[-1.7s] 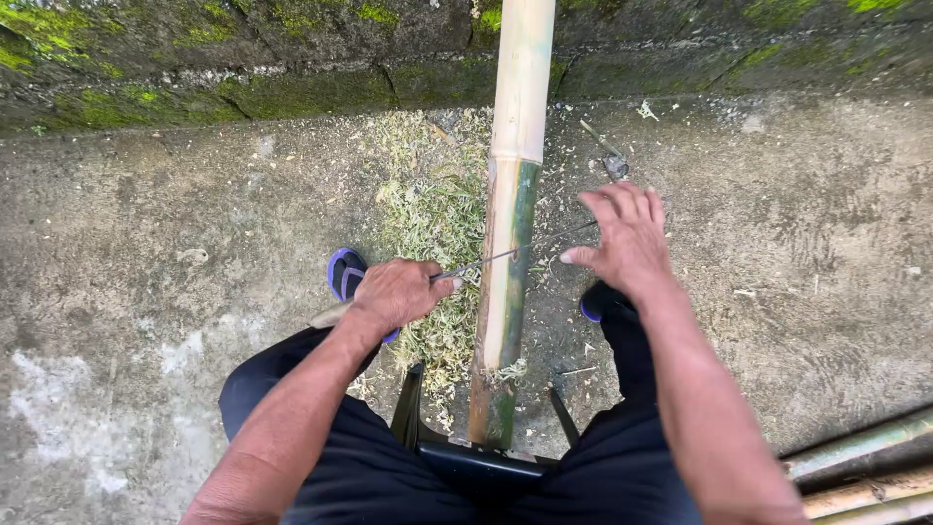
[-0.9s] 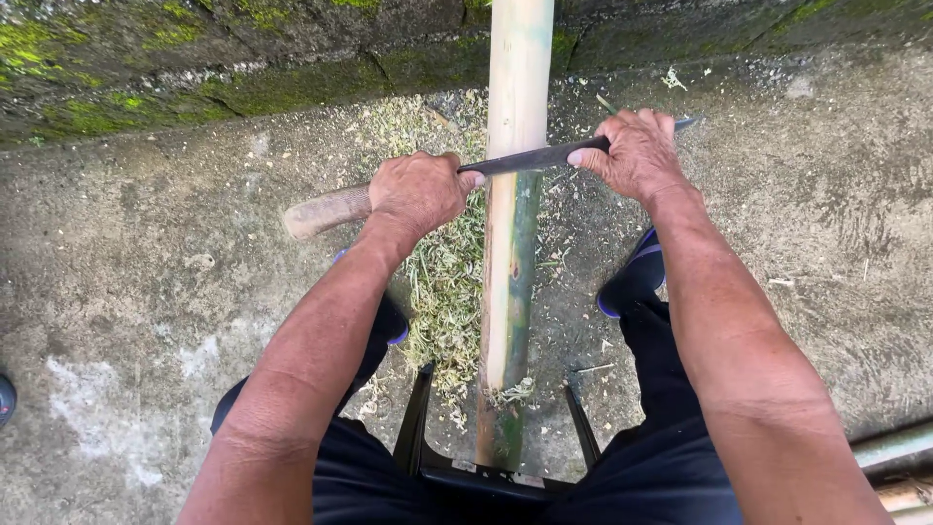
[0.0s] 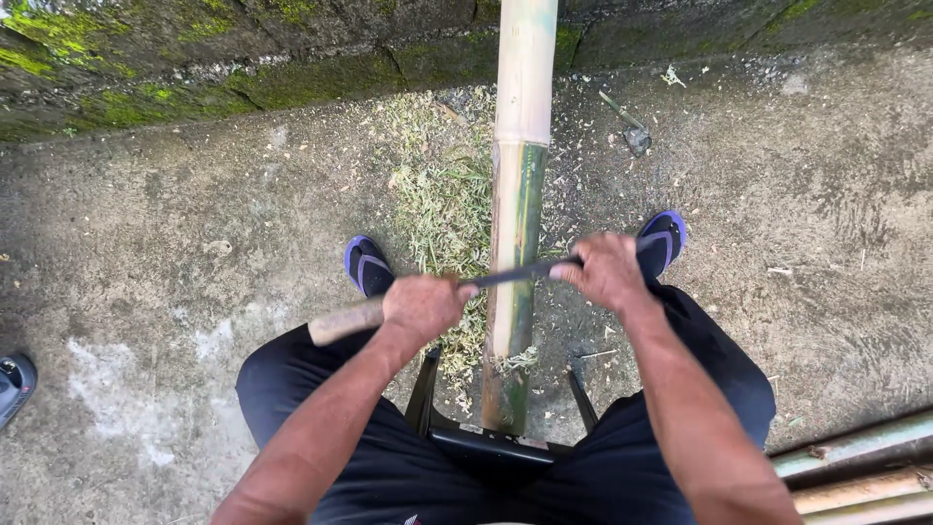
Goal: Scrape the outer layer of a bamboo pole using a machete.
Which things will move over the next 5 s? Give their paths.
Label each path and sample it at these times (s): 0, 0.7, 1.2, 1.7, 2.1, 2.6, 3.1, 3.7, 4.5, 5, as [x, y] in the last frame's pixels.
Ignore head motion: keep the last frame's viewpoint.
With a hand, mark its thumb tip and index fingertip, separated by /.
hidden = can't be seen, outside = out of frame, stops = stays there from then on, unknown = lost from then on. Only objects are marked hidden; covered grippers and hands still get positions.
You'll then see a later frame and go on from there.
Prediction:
machete with wooden handle: [488, 280] [496, 163] [488, 261] [498, 171] [483, 261] [501, 163] [492, 279] [485, 296] [488, 308] [501, 160]
left hand: [477, 290]/[447, 300] [478, 175]/[455, 182] [472, 271]/[447, 279] [473, 182]/[447, 190] [458, 268]/[430, 282] [480, 175]/[456, 179] [469, 283]/[445, 295] [466, 302]/[437, 312] [466, 314]/[438, 319] [476, 174]/[450, 176]
right hand: [550, 279]/[576, 270] [565, 156]/[596, 149] [550, 255]/[579, 250] [559, 170]/[600, 169] [537, 262]/[568, 247] [565, 164]/[596, 147] [548, 282]/[581, 279] [543, 302]/[573, 289] [542, 316]/[571, 300] [556, 168]/[593, 162]

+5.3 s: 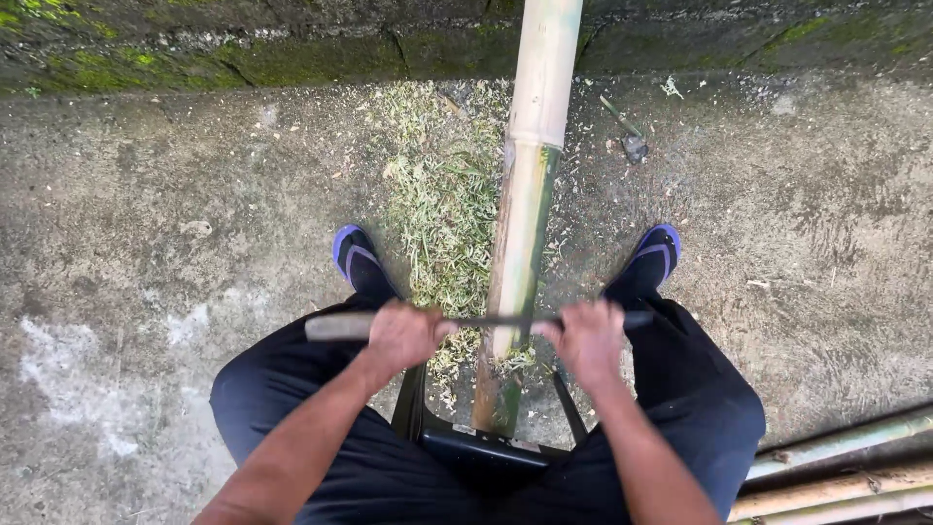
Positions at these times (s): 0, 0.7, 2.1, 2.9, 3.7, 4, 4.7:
machete with wooden handle: [481, 321] [489, 233] [493, 281] [481, 334] [509, 178] [499, 243] [481, 348]
left hand: [457, 314]/[432, 316] [472, 237]/[441, 246] [470, 294]/[445, 295] [460, 338]/[438, 335] [471, 192]/[446, 194] [468, 255]/[441, 260] [452, 357]/[436, 350]
right hand: [534, 329]/[564, 322] [550, 242]/[583, 236] [555, 280]/[582, 266] [543, 342]/[566, 325] [570, 189]/[607, 172] [559, 252]/[590, 234] [542, 363]/[566, 345]

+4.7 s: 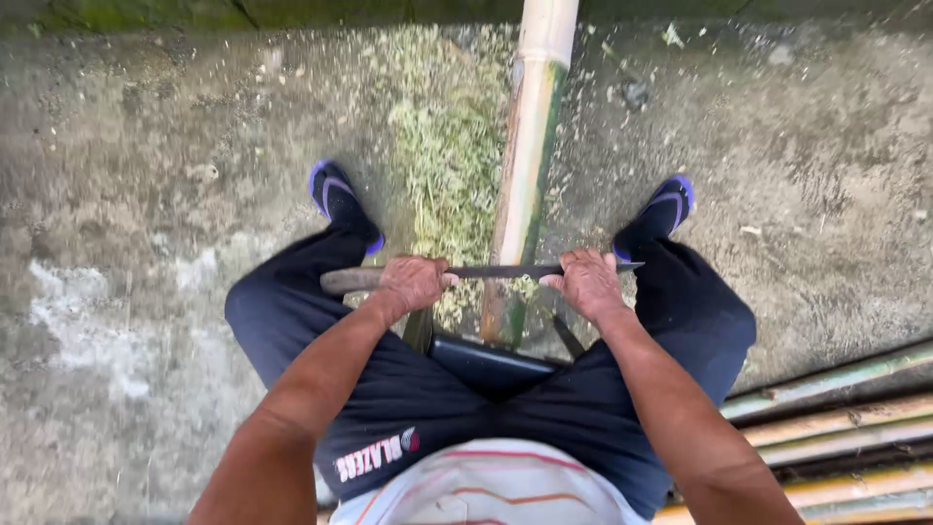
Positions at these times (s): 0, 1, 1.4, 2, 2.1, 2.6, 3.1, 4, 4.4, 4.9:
machete with wooden handle: [484, 271] [498, 167] [494, 227] [493, 252] [482, 272] [491, 265] [490, 279] [490, 274] [494, 253] [490, 227]
left hand: [456, 278]/[441, 274] [472, 178]/[448, 183] [468, 233]/[446, 238] [467, 260]/[448, 262] [459, 272]/[442, 277] [458, 275]/[447, 267] [468, 268]/[458, 271] [470, 296]/[454, 304] [469, 286]/[456, 291] [468, 259]/[460, 264]
right hand: [542, 283]/[564, 270] [560, 177]/[589, 165] [556, 234]/[577, 225] [550, 254]/[571, 239] [551, 273]/[572, 265] [549, 283]/[565, 276] [555, 266]/[570, 262] [495, 401]/[525, 405] [503, 386]/[529, 393] [500, 316]/[538, 304]

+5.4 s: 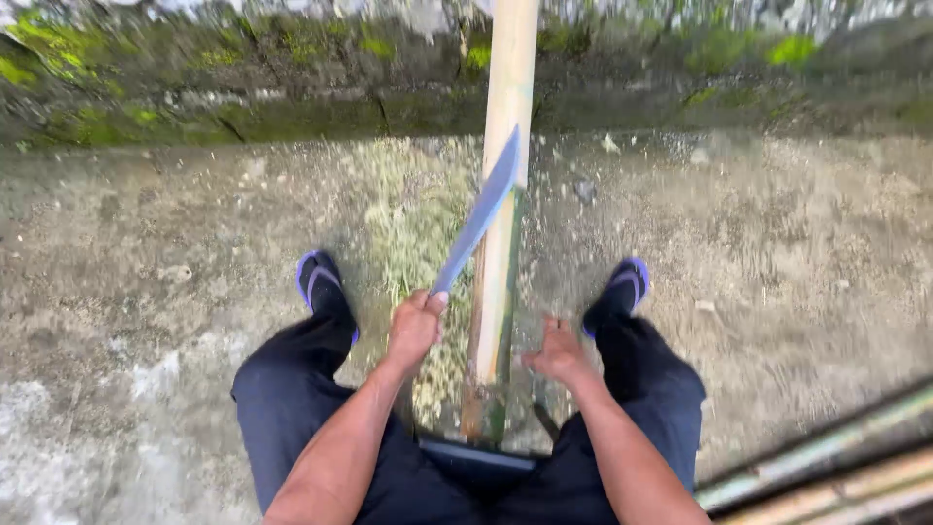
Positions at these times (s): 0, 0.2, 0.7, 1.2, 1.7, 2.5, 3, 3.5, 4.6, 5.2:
machete with wooden handle: [456, 260] [441, 254] [446, 230] [439, 228] [434, 227] [434, 222] [435, 214] [437, 236] [500, 193] [498, 211]
partly scraped bamboo pole: [501, 201] [502, 208] [508, 218] [502, 203] [509, 199] [503, 197] [514, 206] [517, 203] [533, 196] [533, 196]
left hand: [447, 295]/[445, 310] [445, 278]/[446, 289] [456, 252]/[456, 260] [448, 246]/[447, 253] [444, 249]/[444, 257] [445, 246]/[443, 255] [442, 240]/[445, 249] [443, 257]/[445, 264] [499, 194]/[478, 203] [501, 213]/[484, 221]
right hand: [525, 360]/[551, 325] [502, 316]/[531, 285] [490, 272]/[494, 252] [478, 265]/[501, 242] [487, 264]/[508, 242] [475, 266]/[513, 240] [490, 273]/[520, 246] [496, 324]/[523, 293] [563, 198]/[583, 191] [560, 214]/[579, 202]

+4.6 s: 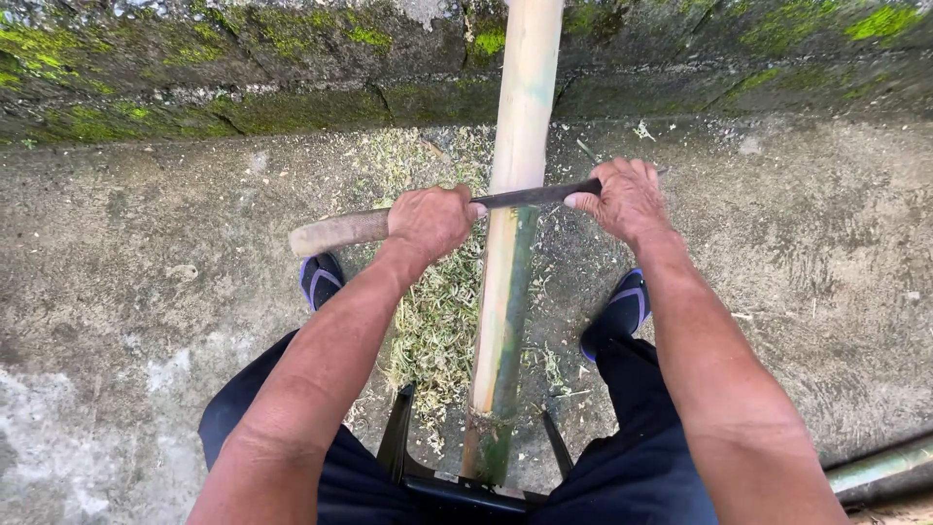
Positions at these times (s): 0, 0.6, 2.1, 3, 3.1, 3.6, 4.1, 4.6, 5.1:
machete with wooden handle: [488, 201] [486, 222] [488, 221] [483, 334] [482, 371] [484, 264] [481, 276] [487, 312] [481, 280]
left hand: [483, 207]/[460, 215] [486, 230]/[468, 236] [471, 228]/[446, 237] [462, 347]/[435, 352] [457, 380]/[435, 381] [462, 273]/[440, 278] [459, 282]/[435, 287] [461, 321]/[437, 331] [457, 285]/[432, 295]
right hand: [565, 205]/[591, 193] [562, 222]/[587, 205] [563, 227]/[592, 220] [544, 337]/[571, 323] [541, 374]/[566, 353] [556, 269]/[583, 261] [549, 280]/[579, 271] [548, 315]/[573, 307] [549, 284]/[583, 275]

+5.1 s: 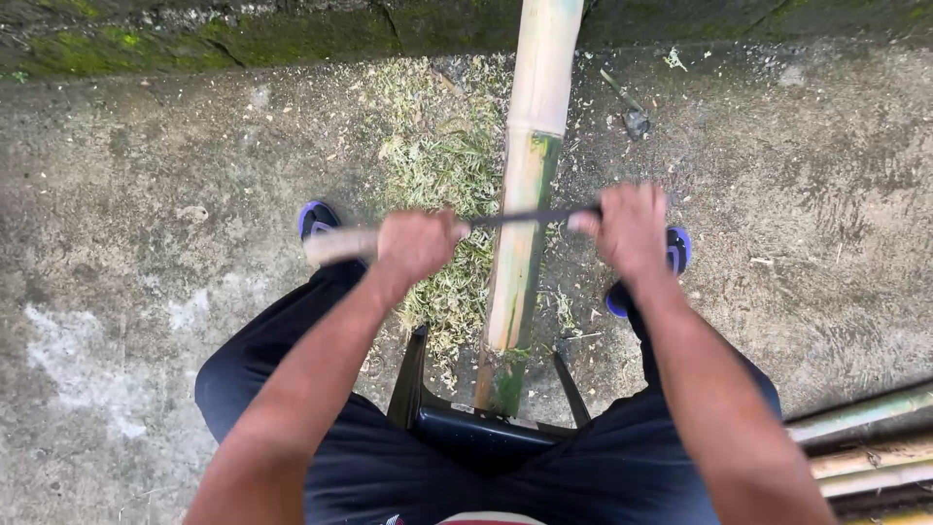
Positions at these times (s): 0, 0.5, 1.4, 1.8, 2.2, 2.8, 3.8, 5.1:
machete with wooden handle: [493, 220] [502, 153] [499, 169] [480, 312] [502, 153] [499, 246] [498, 244] [487, 318]
left hand: [467, 225]/[441, 236] [481, 157]/[452, 165] [480, 179]/[453, 177] [458, 321]/[439, 318] [489, 166]/[466, 168] [476, 259]/[454, 260] [472, 254]/[453, 249] [467, 330]/[450, 326]
right hand: [567, 225]/[603, 216] [578, 162]/[612, 153] [579, 179]/[616, 167] [552, 311]/[581, 292] [585, 168]/[622, 153] [568, 244]/[598, 227] [565, 248]/[594, 230] [557, 329]/[574, 313]

